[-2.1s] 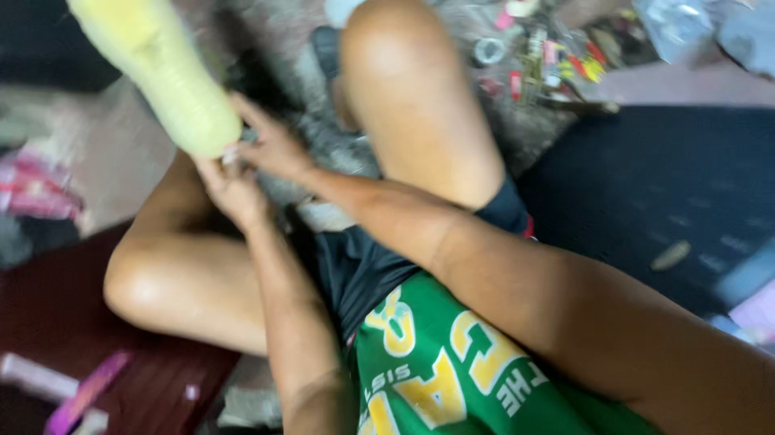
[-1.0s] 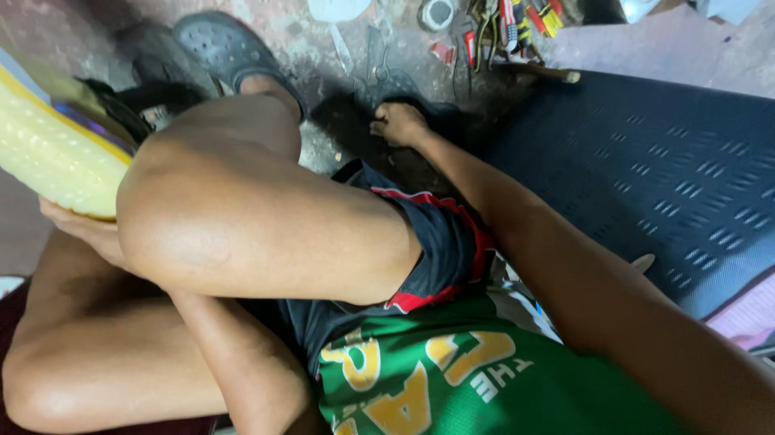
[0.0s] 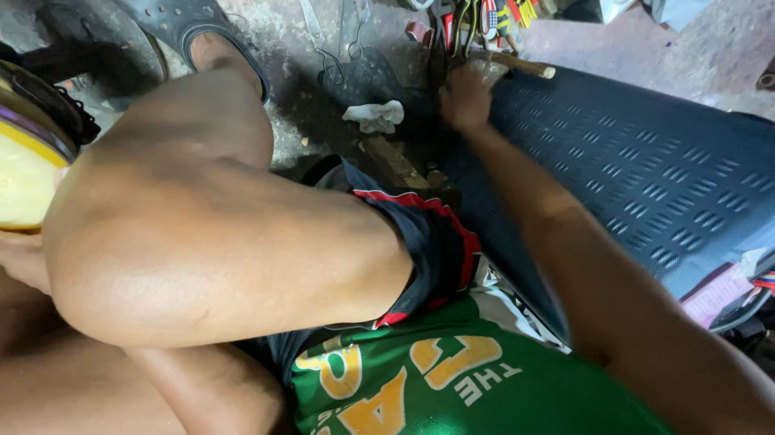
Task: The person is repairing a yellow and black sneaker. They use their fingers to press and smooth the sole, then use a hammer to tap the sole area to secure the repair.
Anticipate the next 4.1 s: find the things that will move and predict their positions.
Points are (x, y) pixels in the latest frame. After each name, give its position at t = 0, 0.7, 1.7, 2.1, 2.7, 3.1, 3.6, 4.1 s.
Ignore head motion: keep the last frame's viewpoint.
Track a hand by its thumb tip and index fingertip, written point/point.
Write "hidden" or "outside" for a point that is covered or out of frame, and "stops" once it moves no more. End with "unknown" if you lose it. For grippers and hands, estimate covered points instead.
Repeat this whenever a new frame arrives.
yellow and black sneaker: (30, 160) outside outside outside outside outside outside outside
wooden-handled hammer: (503, 62) (487, 79) outside outside (43, 75) (64, 80) outside hidden
left hand: (84, 157)/outside (49, 166)/outside (50, 143)/outside (43, 142)/outside (41, 132)/outside (42, 130)/outside (52, 131)/outside (71, 134)/outside
right hand: (439, 90)/(450, 83) (473, 101)/(479, 87) unknown

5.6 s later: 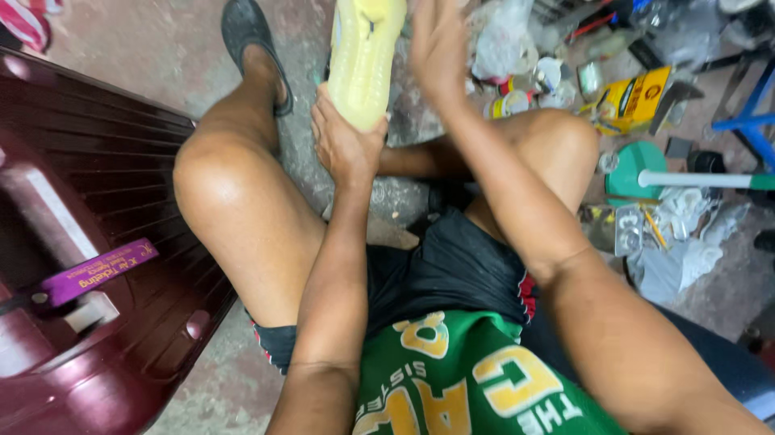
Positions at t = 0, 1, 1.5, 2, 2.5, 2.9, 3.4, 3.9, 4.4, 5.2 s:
yellow and black sneaker: (364, 54) (361, 32) (357, 35) (361, 18) (359, 37) (349, 51) (340, 31) (336, 48) (341, 49) (341, 58)
wooden-handled hammer: hidden hidden hidden hidden (411, 29) (411, 48) (384, 71) (410, 70) (372, 118) (341, 39)
left hand: (384, 118)/(322, 83) (381, 113)/(321, 77) (378, 114)/(323, 80) (384, 112)/(325, 74) (385, 105)/(322, 64) (380, 99)/(316, 59) (379, 89)/(304, 50) (360, 84)/(295, 49) (364, 81)/(302, 48) (364, 88)/(316, 60)
right hand: outside outside outside outside (403, 52)/(402, 48) (402, 89)/(395, 87) (390, 98)/(401, 94) (395, 109)/(399, 97) (385, 136)/(391, 124) (346, 61)/(362, 52)

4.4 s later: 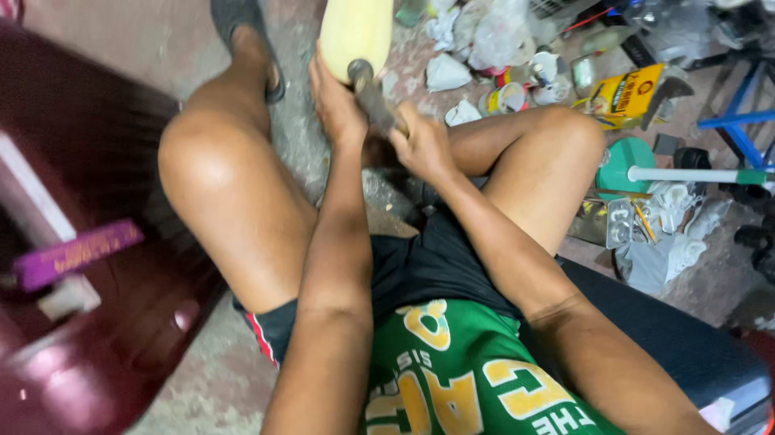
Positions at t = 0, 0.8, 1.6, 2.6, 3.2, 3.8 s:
yellow and black sneaker: (356, 34) (354, 44) (360, 45) (352, 43) (340, 35) (357, 22)
wooden-handled hammer: (383, 106) (361, 21) (378, 18) (390, 81) (384, 68) (436, 39)
left hand: (375, 69)/(317, 29) (374, 77)/(329, 44) (342, 59)/(327, 35) (328, 61)/(319, 37) (334, 60)/(321, 44) (382, 66)/(318, 12)
right hand: (394, 125)/(401, 113) (364, 44)/(379, 37) (378, 43)/(389, 30) (397, 98)/(399, 79) (385, 87)/(391, 88) (420, 55)/(413, 58)

